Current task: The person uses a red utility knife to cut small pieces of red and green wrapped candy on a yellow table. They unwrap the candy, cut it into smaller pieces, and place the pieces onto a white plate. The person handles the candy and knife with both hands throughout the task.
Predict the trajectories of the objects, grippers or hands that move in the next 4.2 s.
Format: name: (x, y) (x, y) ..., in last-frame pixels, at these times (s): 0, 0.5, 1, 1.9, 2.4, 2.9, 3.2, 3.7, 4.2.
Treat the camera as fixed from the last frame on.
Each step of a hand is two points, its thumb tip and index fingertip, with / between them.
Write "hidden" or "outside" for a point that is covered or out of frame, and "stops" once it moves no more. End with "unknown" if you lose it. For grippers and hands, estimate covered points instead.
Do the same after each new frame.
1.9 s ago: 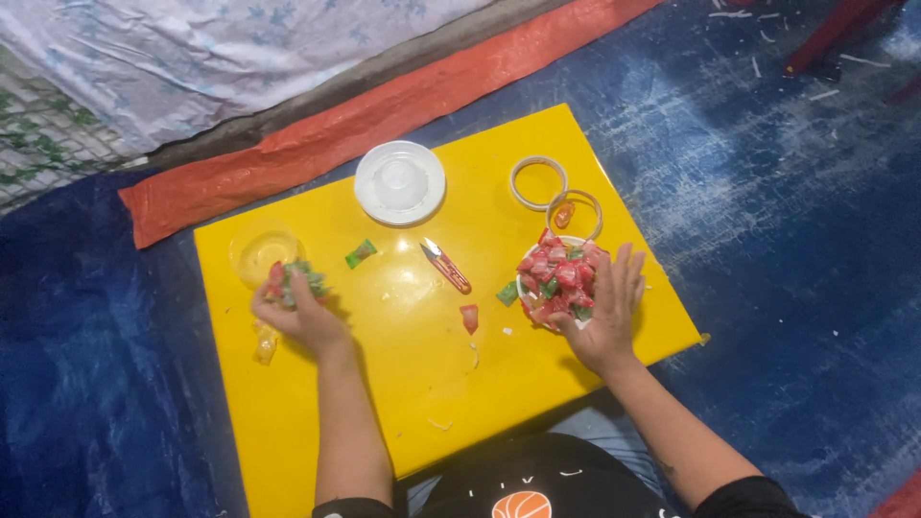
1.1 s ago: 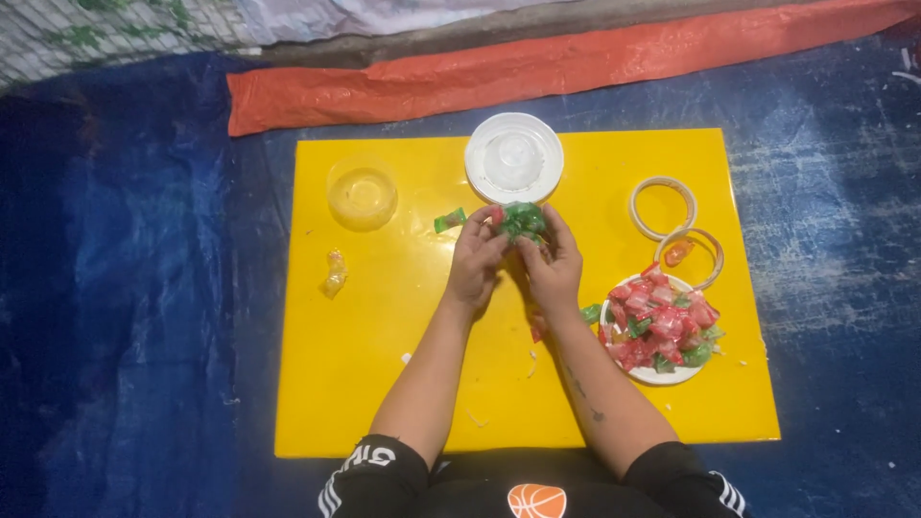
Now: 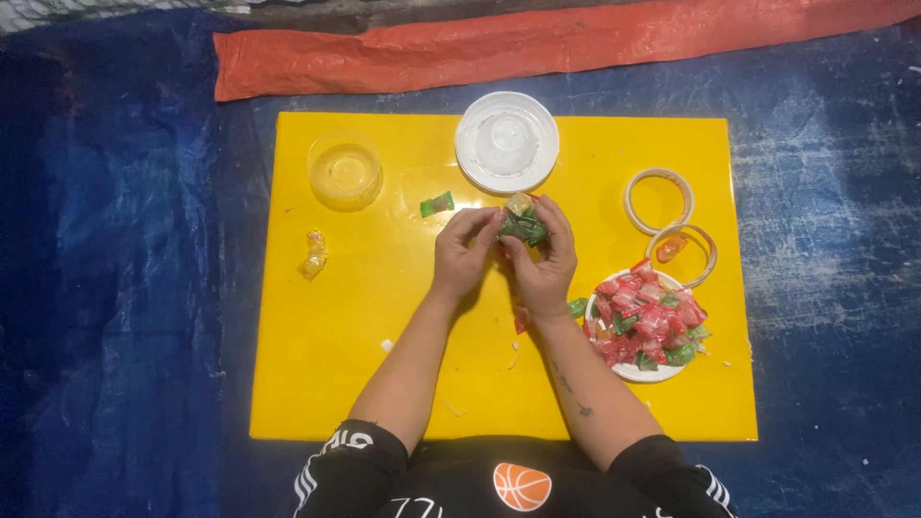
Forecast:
bunch of green wrapped candies: (522, 224) (504, 236) (541, 250) (533, 236) (513, 282) (608, 302) (608, 302) (632, 303) (564, 247)
red wrapped candy: (499, 217) (483, 219) (488, 236) hidden hidden hidden hidden (591, 166) (591, 166)
yellow wrapped candy: (520, 204) (506, 214) (537, 246) (478, 217) (447, 196) hidden hidden hidden hidden
left hand: (502, 220)/(505, 210) (469, 206)/(481, 224) (480, 224)/(490, 216) (500, 221)/(491, 215) (472, 197)/(465, 189) (595, 293)/(602, 257) (571, 267)/(569, 233) (548, 331)/(546, 285) (538, 261)/(542, 228)
right hand: (507, 236)/(538, 206) (507, 242)/(533, 205) (577, 221)/(527, 206) (584, 225)/(544, 208) (488, 254)/(507, 225) (609, 238)/(571, 230) (688, 252)/(683, 243) (669, 284)/(700, 251) (612, 166)/(623, 141)

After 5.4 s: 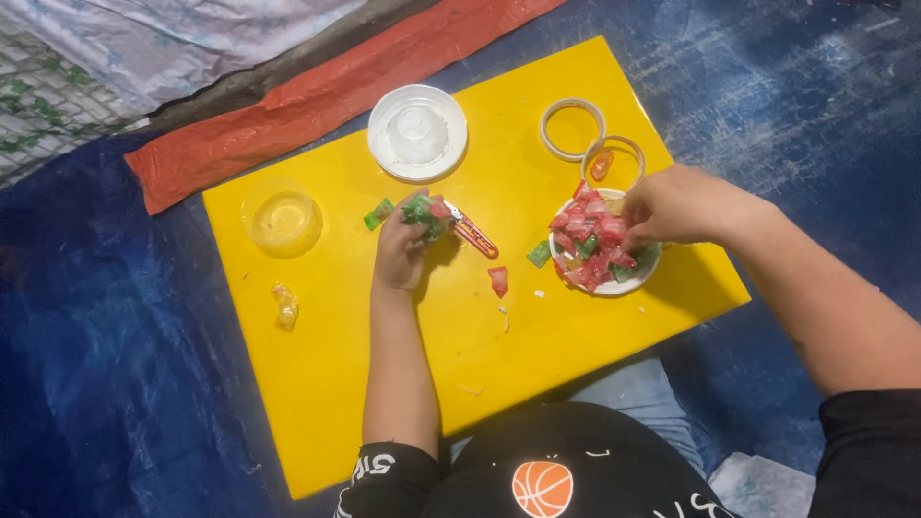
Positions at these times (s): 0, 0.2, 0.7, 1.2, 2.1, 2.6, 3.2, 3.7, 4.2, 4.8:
bunch of green wrapped candies: (424, 214) (417, 216) (415, 216) (428, 208) (421, 243) (429, 280) (444, 244) (470, 251) (467, 254) (477, 268)
red wrapped candy: (439, 210) (434, 202) (452, 217) (456, 215) (454, 245) (473, 283) (474, 204) (519, 145) (520, 149) (470, 184)
left hand: (429, 227)/(425, 193) (423, 218)/(415, 198) (431, 220)/(416, 188) (451, 228)/(435, 191) (428, 239)/(440, 223) (437, 266)/(461, 264) (452, 240)/(456, 222) (502, 251)/(493, 243) (482, 224)/(478, 224) (447, 206)/(450, 204)
right hand: (627, 246)/(623, 231) (580, 222)/(584, 206) (446, 232)/(434, 200) (456, 229)/(454, 210) (461, 242)/(452, 236) (478, 279)/(466, 279) (483, 195)/(480, 184) (536, 137)/(529, 128) (533, 159)/(536, 140) (486, 180)/(483, 170)

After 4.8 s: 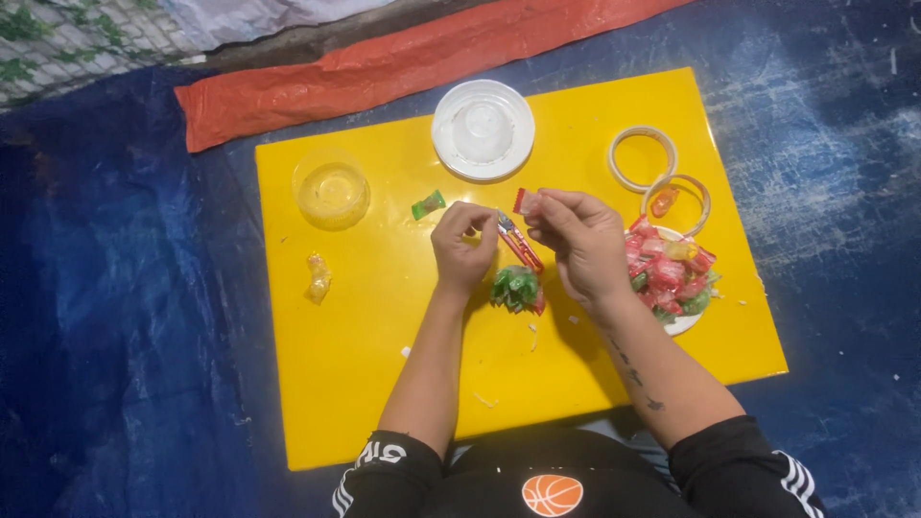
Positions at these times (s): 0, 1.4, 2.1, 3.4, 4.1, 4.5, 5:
bunch of green wrapped candies: (514, 288) (534, 284) (493, 222) (467, 213) (471, 219) (467, 226) (466, 216)
red wrapped candy: (528, 203) (710, 253) hidden hidden hidden hidden hidden
red wrapped candy: (540, 301) (540, 301) (515, 229) (499, 227) (718, 269) (701, 268) hidden
left hand: (496, 218)/(500, 217) (548, 317)/(540, 270) (473, 207)/(485, 199) (482, 227)/(465, 193) (478, 229)/(473, 197) (472, 235)/(469, 197) (469, 226)/(461, 190)
right hand: (546, 202)/(544, 192) (695, 283)/(694, 273) (497, 242)/(516, 197) (494, 240)/(506, 213) (728, 282)/(743, 271) (684, 283)/(699, 274) (557, 258)/(559, 242)

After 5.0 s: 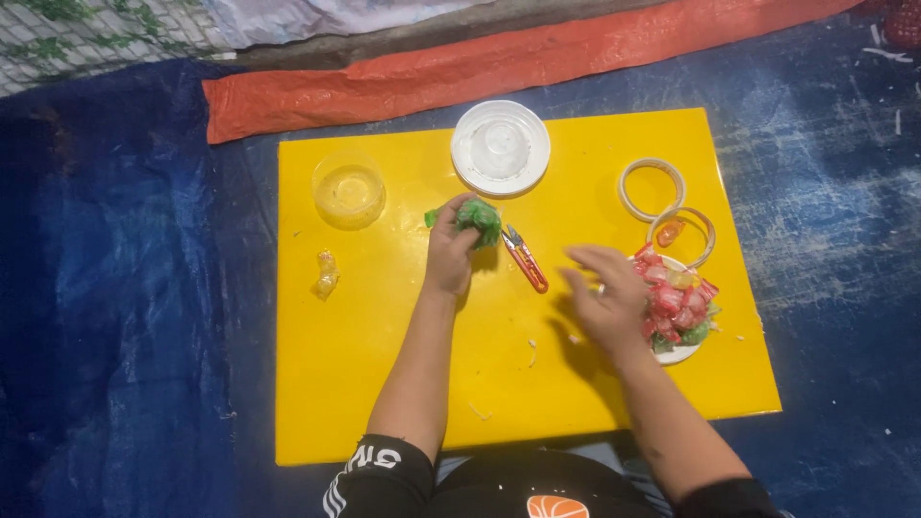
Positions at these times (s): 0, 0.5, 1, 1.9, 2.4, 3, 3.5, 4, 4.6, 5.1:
bunch of green wrapped candies: (478, 222) (458, 211) (466, 207) (477, 214) (480, 214) (481, 215) (460, 211) (488, 243) stops
red-handled snips: (524, 259) (511, 250) (516, 236) (502, 250) (502, 252) (508, 250) (485, 251) (509, 266) stops
left hand: (480, 232)/(476, 197) (466, 219)/(448, 182) (473, 219)/(456, 190) (465, 235)/(473, 202) (469, 235)/(473, 206) (473, 227)/(480, 209) (461, 220)/(452, 195) (482, 244)/(483, 220) (506, 264)/(497, 226) (504, 263)/(494, 224)
right hand: (564, 268)/(568, 253) (503, 263)/(514, 241) (523, 241)/(512, 230) (507, 238)/(490, 253) (505, 240)/(490, 255) (513, 242)/(499, 257) (494, 250)/(508, 228) (507, 245)/(506, 231) (509, 241)/(504, 232) (495, 256)/(503, 228)

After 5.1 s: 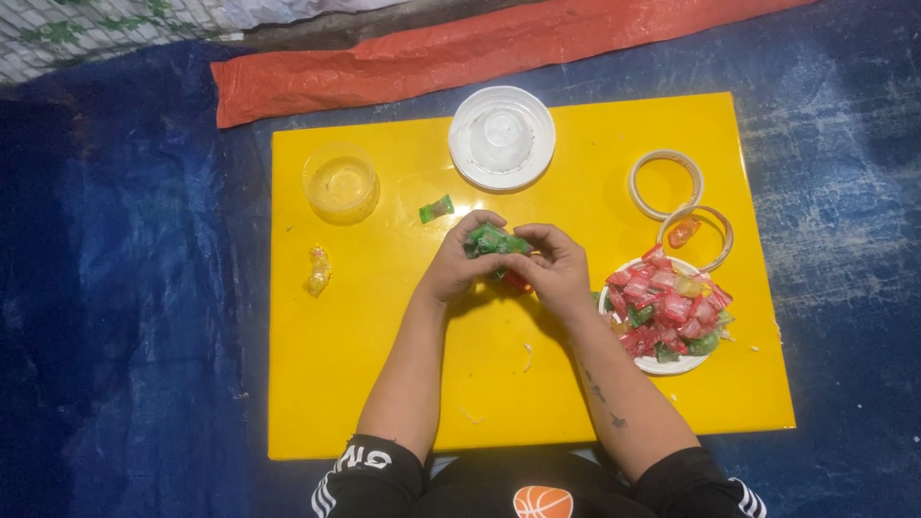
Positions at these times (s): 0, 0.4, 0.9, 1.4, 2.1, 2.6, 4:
bunch of green wrapped candies: (492, 243) (482, 241) (505, 270) (493, 342) stops
green wrapped candy: (518, 246) (547, 227) (540, 244) (533, 237) (512, 241) (513, 251) (500, 252)
left hand: (513, 268)/(504, 226) (502, 258)/(494, 214) (533, 272)/(527, 236) (526, 246)/(525, 234) (504, 227)/(512, 237) (507, 245)/(505, 241) (439, 206)/(451, 210)
right hand: (503, 262)/(513, 231) (557, 225)/(550, 213) (555, 222)/(547, 245) (543, 229)/(542, 239) (514, 251)/(517, 230) (513, 262)/(522, 245) (490, 266)/(502, 239)

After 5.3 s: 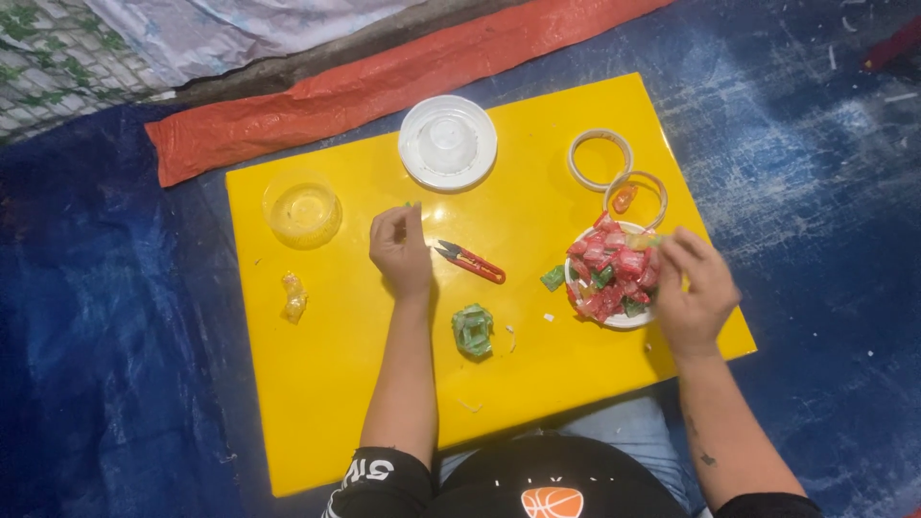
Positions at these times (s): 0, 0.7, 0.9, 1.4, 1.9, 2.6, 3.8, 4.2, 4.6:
bunch of green wrapped candies: (472, 331) (472, 331) (472, 331) (472, 331) (472, 331) (472, 331) (465, 323) (465, 226) (446, 237)
green wrapped candy: (655, 240) (537, 221) (537, 221) (537, 221) (530, 206) (652, 265) hidden hidden hidden
left hand: (416, 207)/(419, 212) (399, 207)/(412, 227) (392, 211)/(408, 219) (420, 212)/(428, 236) (418, 210)/(426, 233) (419, 211)/(423, 239) (429, 215)/(430, 212) (457, 239)/(426, 197) (433, 227)/(440, 212)
right hand: (661, 250)/(663, 242) (614, 277)/(622, 259) (590, 285)/(597, 264) (547, 204)/(545, 203) (534, 224)/(525, 205) (642, 278)/(651, 239) (465, 346)/(456, 301) (448, 254)/(484, 215) (452, 257)/(469, 222)

